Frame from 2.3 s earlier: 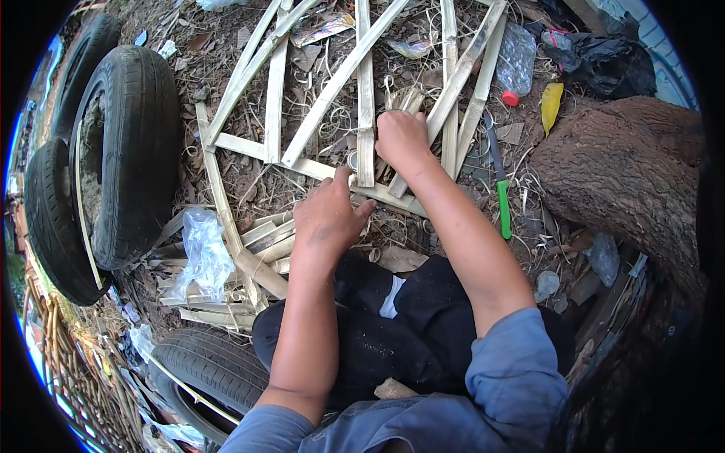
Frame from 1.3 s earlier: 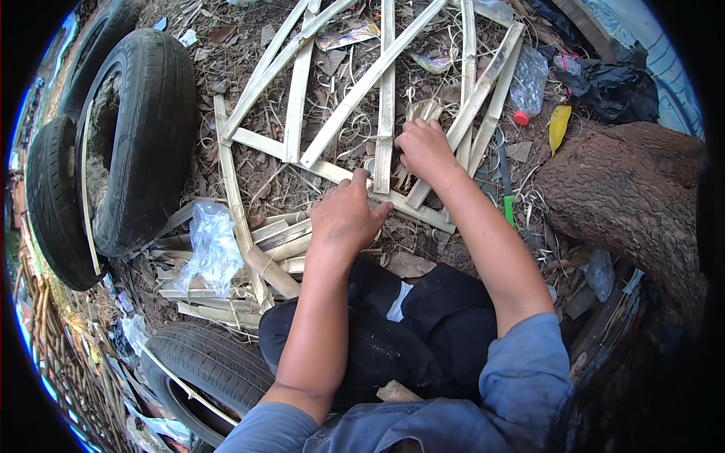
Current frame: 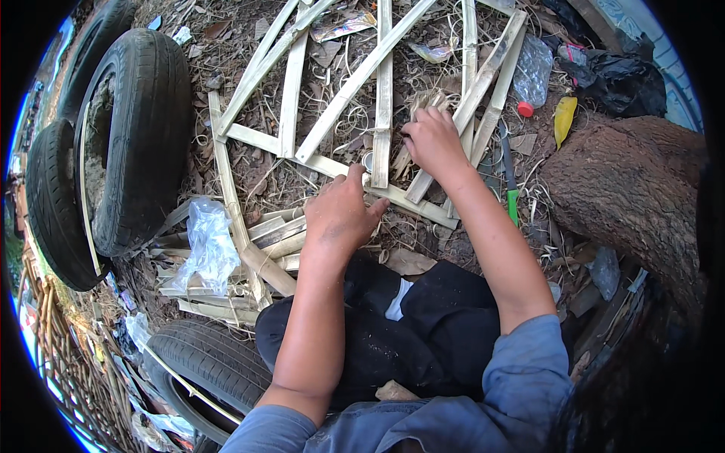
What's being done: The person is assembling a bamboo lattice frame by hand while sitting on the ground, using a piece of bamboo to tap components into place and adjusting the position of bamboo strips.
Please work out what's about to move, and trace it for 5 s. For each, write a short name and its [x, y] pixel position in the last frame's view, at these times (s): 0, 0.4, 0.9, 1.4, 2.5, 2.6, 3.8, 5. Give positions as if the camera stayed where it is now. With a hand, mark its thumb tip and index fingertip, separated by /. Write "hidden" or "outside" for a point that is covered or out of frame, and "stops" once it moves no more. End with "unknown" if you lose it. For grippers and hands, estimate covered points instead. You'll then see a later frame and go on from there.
short splintered bamboo piece: [421, 113] [421, 113] [421, 113] [421, 113] [421, 110] [423, 109] [545, 264] [545, 264]
small metal nail: hidden hidden hidden [456, 138] hidden hidden [443, 206] [404, 178]
left hand: [384, 202]/[357, 173] [385, 202]/[359, 170] [389, 200]/[364, 170] [404, 224]/[390, 201] [392, 201]/[374, 175] [392, 202]/[374, 175] [378, 193]/[363, 170] [392, 185]/[385, 175]
right hand: [409, 140]/[408, 133] [415, 140]/[416, 138] [426, 128]/[430, 125] [453, 131]/[454, 134] [402, 152]/[403, 147] [402, 149]/[404, 144] [444, 212]/[442, 210] [406, 182]/[406, 175]

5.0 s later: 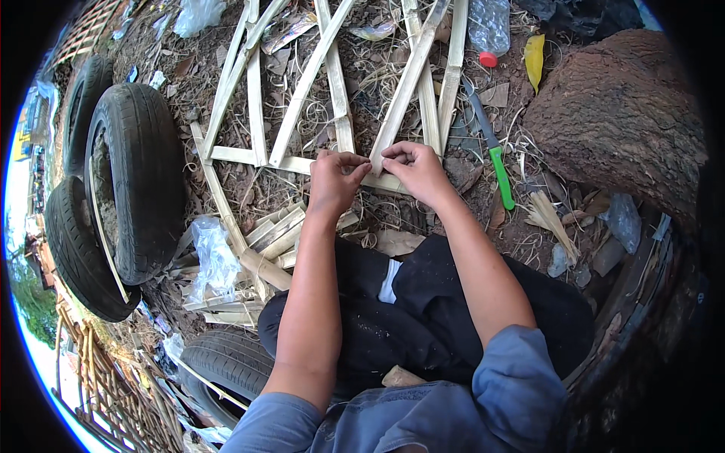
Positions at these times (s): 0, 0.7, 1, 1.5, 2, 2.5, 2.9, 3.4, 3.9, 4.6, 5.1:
thick hollow bamboo tube: [402, 377] [402, 377] [402, 377] [402, 377] [402, 377] [402, 377] [402, 377] [463, 407] [572, 198] [456, 197] [459, 192]
small metal nail: [381, 160] [369, 166] [367, 167] [365, 170] [364, 167] [365, 169] [369, 168] hidden hidden [385, 179] [389, 175]
left hand: [368, 170]/[361, 161] [371, 175]/[363, 170] [371, 177]/[364, 171] [368, 177]/[362, 169] [366, 179]/[361, 169] [367, 177]/[362, 169] [366, 177]/[359, 170] [372, 171]/[366, 162] [371, 176]/[369, 169] [374, 185]/[376, 176] [375, 182]/[376, 173]
right hand: [382, 163]/[382, 157] [371, 168]/[382, 169] [367, 170]/[384, 170] [367, 169]/[383, 167] [366, 168]/[382, 166] [365, 167]/[386, 166] [430, 290]/[450, 280] [460, 420]/[475, 407] [560, 300]/[583, 255] [495, 235]/[495, 202] [498, 238]/[497, 203]

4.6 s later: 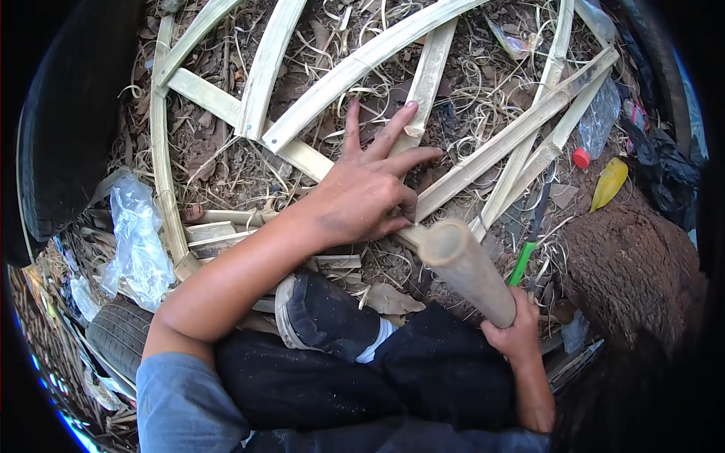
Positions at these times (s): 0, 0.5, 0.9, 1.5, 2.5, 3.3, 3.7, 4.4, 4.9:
thick hollow bamboo tube: [471, 270] [478, 270] [479, 274] [487, 286] [473, 283] [463, 272] [459, 263] [496, 280] [471, 265]
left hand: [394, 221]/[404, 214] [397, 219]/[407, 211] [397, 217]/[404, 211] [398, 218]/[404, 210] [397, 217]/[405, 209] [492, 184]/[521, 170] [490, 188]/[519, 170] unknown
right hand: [486, 318]/[502, 288] [489, 324]/[505, 293] [496, 325]/[510, 295] [487, 324]/[505, 297] [487, 327]/[501, 299] [481, 323]/[496, 292] [486, 319]/[497, 286] [486, 334]/[507, 299] [486, 331]/[504, 297]

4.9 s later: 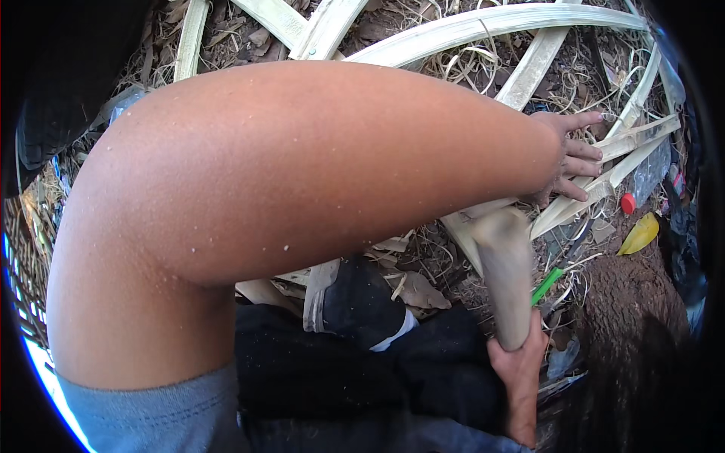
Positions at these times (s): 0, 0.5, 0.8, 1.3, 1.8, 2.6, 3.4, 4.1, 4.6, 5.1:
thick hollow bamboo tube: [506, 274] [527, 292] [484, 268] [560, 321] [565, 298] [529, 278] [520, 270] [498, 268] [485, 294] [505, 297]
right hand: [495, 341]/[522, 311] [497, 334]/[525, 305] [497, 332]/[522, 311] [502, 328]/[529, 303] [516, 341]/[536, 328] [519, 339]/[538, 315] [510, 336]/[528, 311] [500, 332]/[519, 300] [496, 337]/[521, 315] [496, 337]/[522, 319]

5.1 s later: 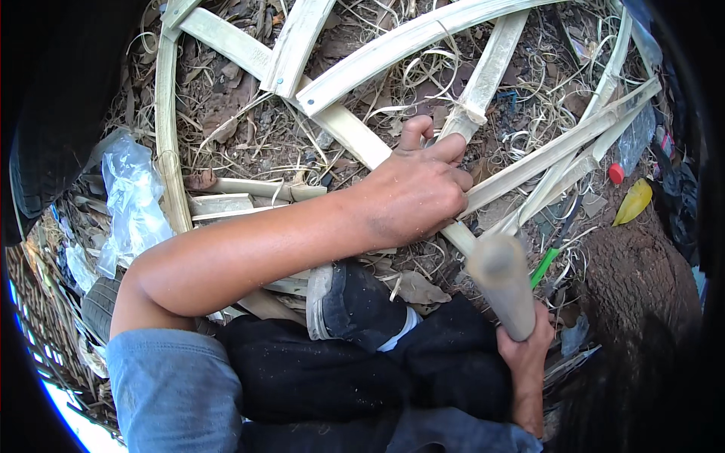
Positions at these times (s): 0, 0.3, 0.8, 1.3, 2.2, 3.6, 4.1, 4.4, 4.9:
thick hollow bamboo tube: [505, 283] [496, 286] [536, 308] [522, 284] [496, 268] [516, 280] [521, 283] [491, 271] [517, 277]
left hand: [439, 218]/[437, 211] [442, 211]/[443, 212] [439, 216]/[448, 206] [439, 214]/[447, 203] [439, 222]/[452, 203] [446, 212]/[468, 186] stops
right hand: [502, 323]/[525, 302] [499, 326]/[523, 303] [495, 322]/[521, 298] [501, 322]/[519, 297] [494, 313]/[514, 286] [504, 320]/[524, 291] [501, 324]/[523, 295] [497, 324]/[517, 297] [508, 321]/[527, 292]

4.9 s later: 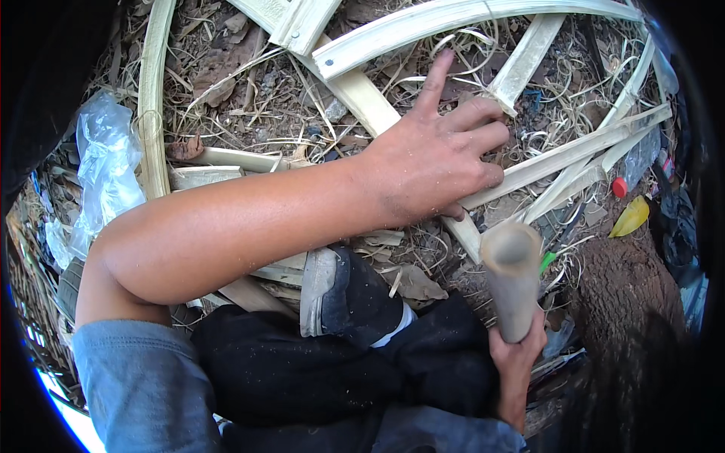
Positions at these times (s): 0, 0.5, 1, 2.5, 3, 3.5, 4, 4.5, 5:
thick hollow bamboo tube: [512, 279] [533, 309] [537, 278] [516, 271] [524, 271] [545, 278] [559, 294] [489, 260] [499, 257]
left hand: [446, 204]/[484, 178] [454, 204]/[485, 177] [452, 202]/[487, 178] [457, 214]/[485, 180] [458, 209]/[501, 181] [453, 208]/[498, 181] [457, 209]/[502, 179] [447, 201]/[497, 181] [444, 212]/[499, 185]
right hand: [500, 322]/[522, 295] [499, 328]/[516, 310] [495, 326]/[517, 297] [495, 322]/[516, 294] [495, 324]/[515, 297] [498, 326]/[520, 296] [501, 316]/[514, 299] stops

